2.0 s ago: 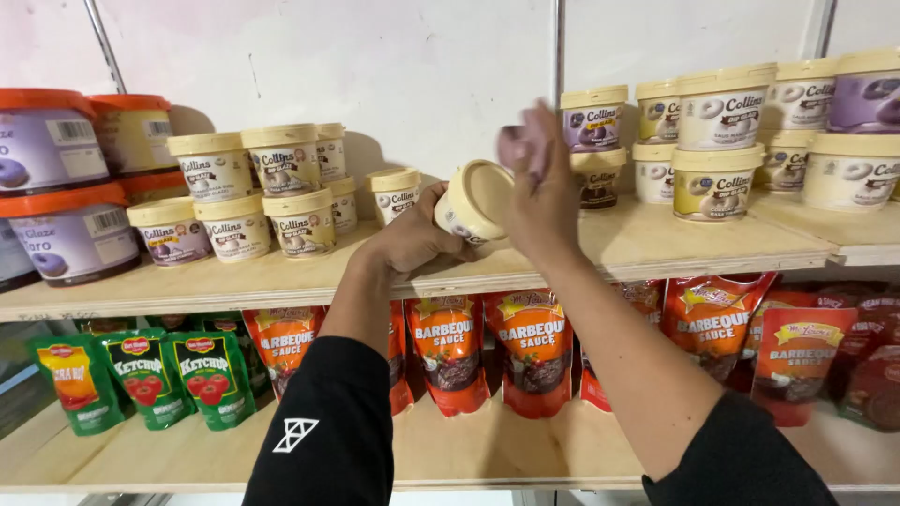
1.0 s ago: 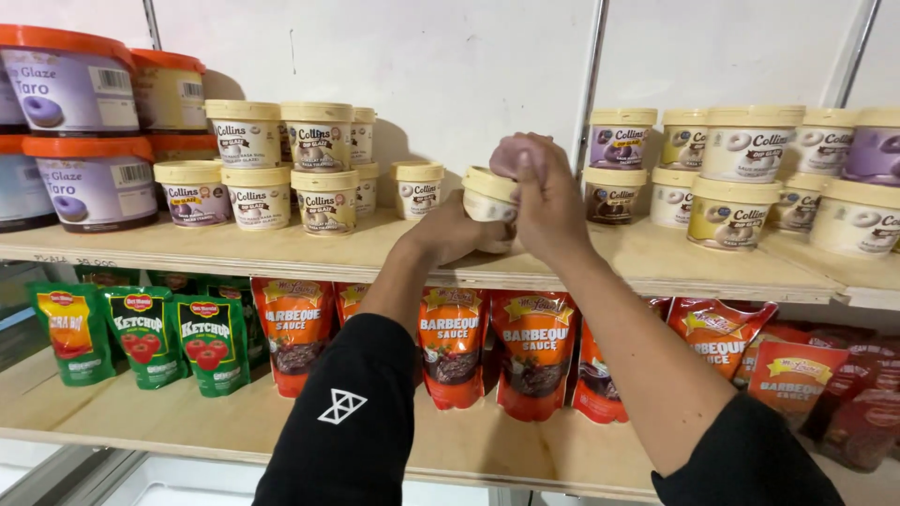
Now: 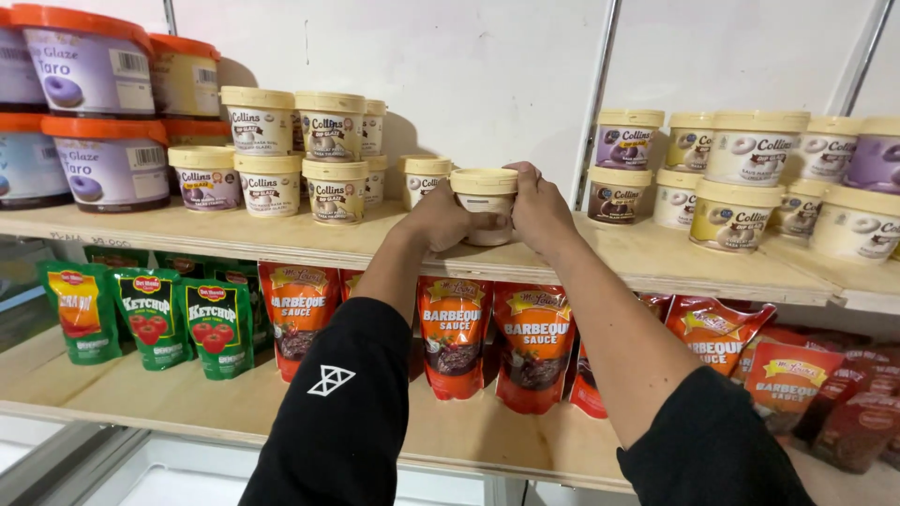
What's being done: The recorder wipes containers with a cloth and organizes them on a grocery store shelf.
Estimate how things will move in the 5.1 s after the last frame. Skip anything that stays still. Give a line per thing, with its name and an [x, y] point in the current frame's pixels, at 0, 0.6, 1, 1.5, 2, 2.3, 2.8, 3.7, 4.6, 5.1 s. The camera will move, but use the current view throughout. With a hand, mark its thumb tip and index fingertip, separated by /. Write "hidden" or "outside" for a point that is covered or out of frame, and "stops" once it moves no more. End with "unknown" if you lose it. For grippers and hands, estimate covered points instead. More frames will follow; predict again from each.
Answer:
cream Collins glaze tub: [484, 204] [485, 189] [480, 190] [492, 194] [486, 191] [478, 177] [486, 188] [482, 193] [484, 206] [478, 199]
mauve cleaning cloth: [516, 171] [523, 157] [516, 157] [527, 157] [525, 153] [518, 149] [528, 161] [524, 169] [524, 172] [515, 174]
left hand: [505, 223]/[487, 188] [497, 212]/[480, 181] [499, 208]/[451, 154] [517, 214]/[499, 183] [501, 205]/[498, 177] [509, 180]/[458, 153] [508, 216]/[487, 177] [500, 217]/[493, 200] [495, 210]/[471, 162] [498, 209]/[451, 160]
right hand: [523, 162]/[505, 182] [520, 156]/[510, 162] [527, 152]/[500, 161] [538, 148]/[506, 159] [527, 152]/[504, 162] [527, 151]/[506, 162] [526, 161]/[511, 189] [520, 167]/[516, 191] [533, 178]/[508, 173] [512, 192]/[516, 168]

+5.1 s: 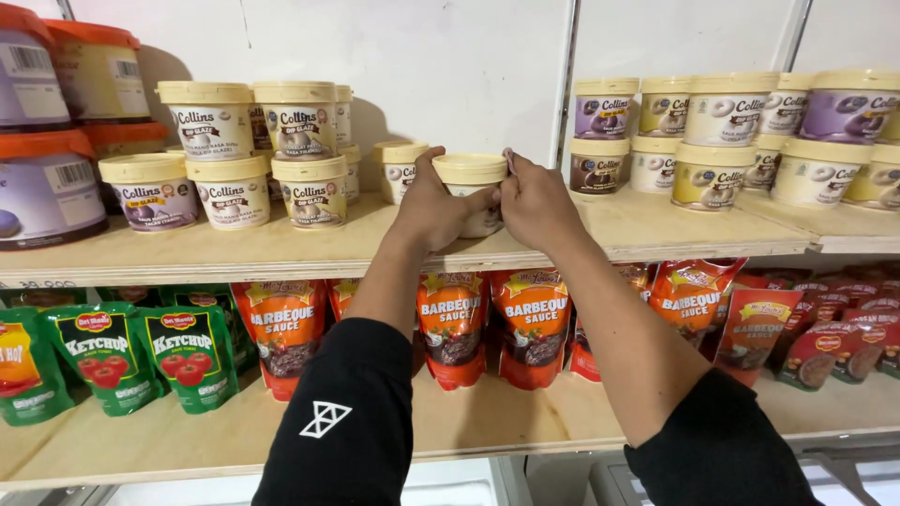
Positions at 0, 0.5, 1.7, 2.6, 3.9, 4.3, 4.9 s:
mauve cleaning cloth: [508, 160] [497, 153] [513, 155] [513, 166] [497, 153] [492, 158] [482, 151]
left hand: [497, 200]/[433, 151] [488, 197]/[443, 170] [503, 210]/[486, 185] [495, 194]/[447, 165] [478, 153]/[429, 147] [462, 138]/[444, 166] [464, 169]/[438, 173]
right hand: [509, 180]/[505, 153] [505, 169]/[494, 141] [517, 167]/[511, 178] [509, 180]/[504, 187] [503, 172]/[485, 143] [502, 175]/[484, 145] [498, 175]/[473, 153]

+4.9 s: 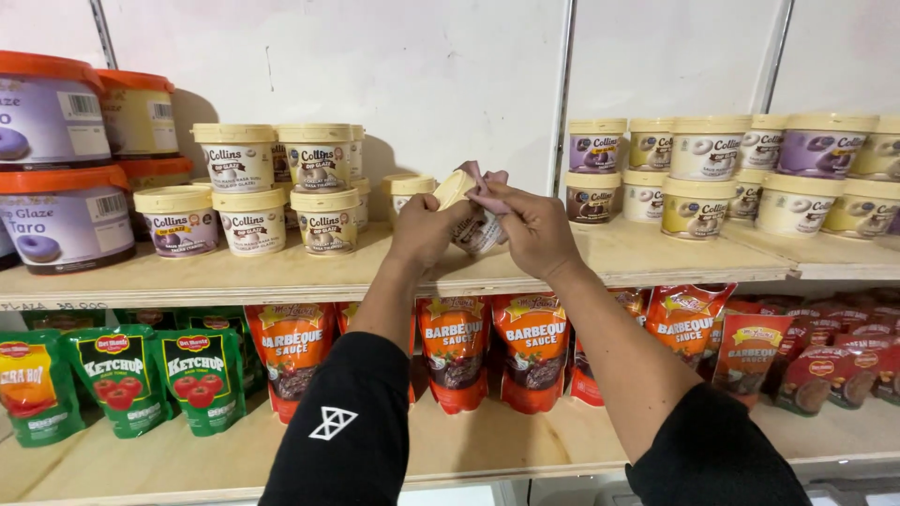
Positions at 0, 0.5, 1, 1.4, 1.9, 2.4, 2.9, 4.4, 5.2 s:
cream Collins glaze tub: [468, 212] [458, 216] [438, 195] [477, 207] [505, 209] [582, 223] [608, 212] stops
mauve cleaning cloth: [487, 190] [490, 225] [476, 224] [481, 263] [500, 262] [506, 258] hidden [524, 247] [521, 226]
left hand: [470, 206]/[446, 208] [451, 188]/[420, 185] [428, 172]/[393, 180] [491, 201]/[433, 175] [505, 262]/[461, 193] [496, 224]/[484, 262] [517, 241]/[479, 253] [523, 238]/[483, 258] [522, 220]/[491, 243]
right hand: [501, 212]/[478, 192] [469, 223]/[486, 239] [469, 214]/[485, 239] [481, 243]/[512, 150] [492, 220]/[534, 163] [583, 233]/[610, 180] [617, 228]/[641, 184] [643, 203]/[641, 178] [666, 209]/[685, 170]

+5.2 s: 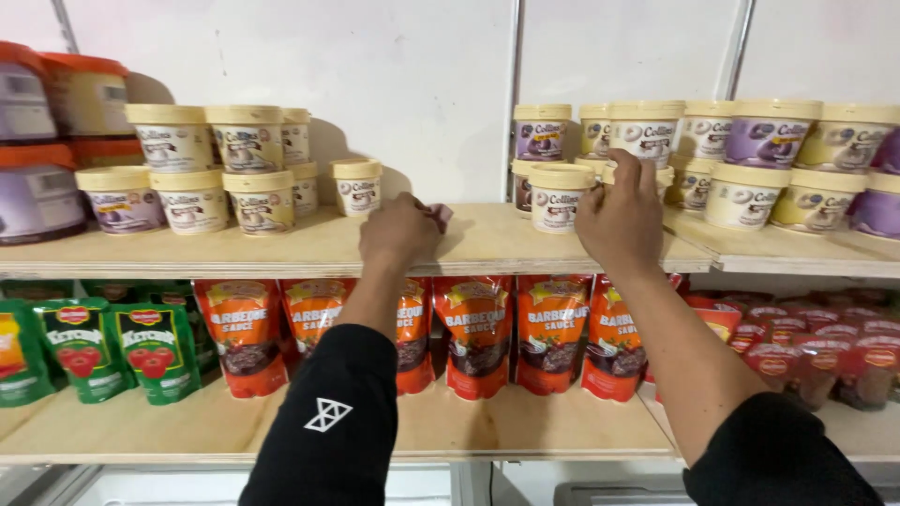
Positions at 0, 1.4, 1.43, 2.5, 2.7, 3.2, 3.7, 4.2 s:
cream Collins glaze tub: [359, 187] [346, 186] [346, 188] [322, 203] [321, 190] [352, 203] [323, 193] [355, 198]
mauve cleaning cloth: [439, 216] [423, 229] [423, 230] hidden hidden hidden hidden hidden
left hand: [446, 211]/[418, 233] [345, 220]/[324, 161] [345, 215]/[325, 162] [337, 252]/[302, 164] [336, 238]/[304, 161] [331, 245]/[313, 195] [337, 242]/[305, 182] [328, 191]/[349, 209]
right hand: [593, 201]/[615, 161] [403, 232]/[424, 223] [402, 232]/[420, 224] [302, 171]/[317, 155] [273, 188]/[306, 146] [281, 217]/[286, 182] [273, 182]/[297, 149] [257, 191]/[262, 169]

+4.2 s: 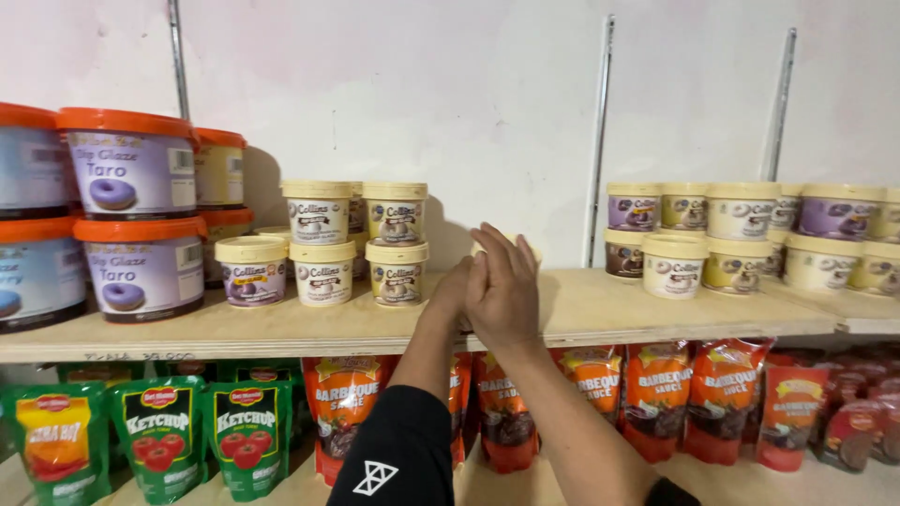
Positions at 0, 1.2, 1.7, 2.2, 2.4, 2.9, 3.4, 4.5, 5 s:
cream Collins glaze tub: [503, 260] [534, 271] [499, 378] outside outside outside outside [500, 258] [501, 261]
mauve cleaning cloth: hidden outside outside outside outside outside outside [543, 201] [480, 238]
left hand: [499, 254]/[500, 270] [520, 299]/[500, 263] [510, 424]/[460, 376] outside outside outside outside [528, 256]/[490, 213] [534, 288]/[516, 265]
right hand: [476, 255]/[474, 235] [490, 331]/[477, 302] [464, 489]/[442, 456] outside outside outside outside [488, 270]/[512, 235] [491, 263]/[518, 266]

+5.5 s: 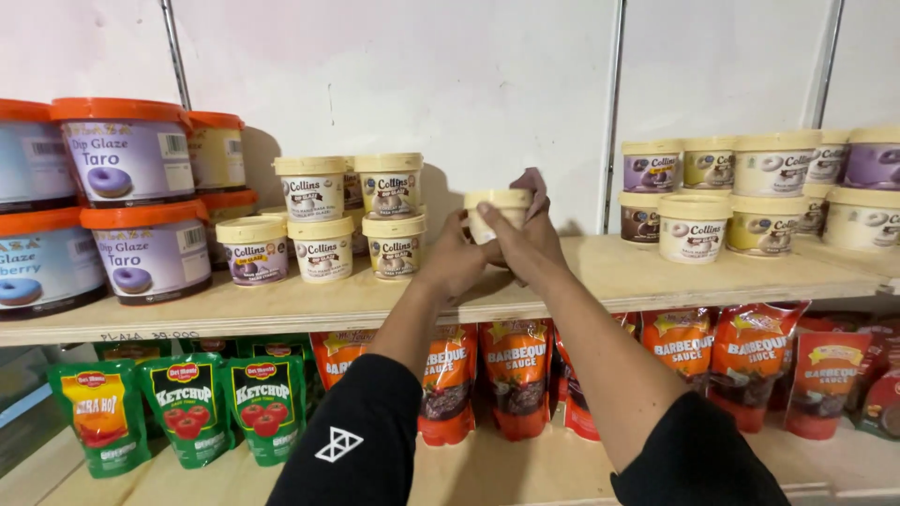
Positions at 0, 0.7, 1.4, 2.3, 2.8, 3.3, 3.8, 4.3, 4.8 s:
cream Collins glaze tub: [496, 216] [511, 231] [499, 211] [501, 232] [513, 244] [675, 182] [716, 160] stops
mauve cleaning cloth: [532, 190] [549, 220] [530, 224] [478, 265] hidden hidden hidden hidden hidden
left hand: [512, 243]/[476, 215] [513, 268]/[467, 198] [509, 253]/[430, 190] [497, 259]/[484, 246] [487, 284]/[484, 281] [522, 273]/[508, 261] [622, 265]/[595, 272] [620, 265]/[593, 261] [630, 266]/[600, 263]
right hand: [482, 203]/[525, 172] [491, 209]/[528, 185] [523, 182]/[502, 204] [471, 236]/[516, 205] [492, 241]/[529, 209] [647, 187]/[685, 142] [696, 165]/[738, 122] [699, 165]/[736, 131] [710, 170]/[755, 134]

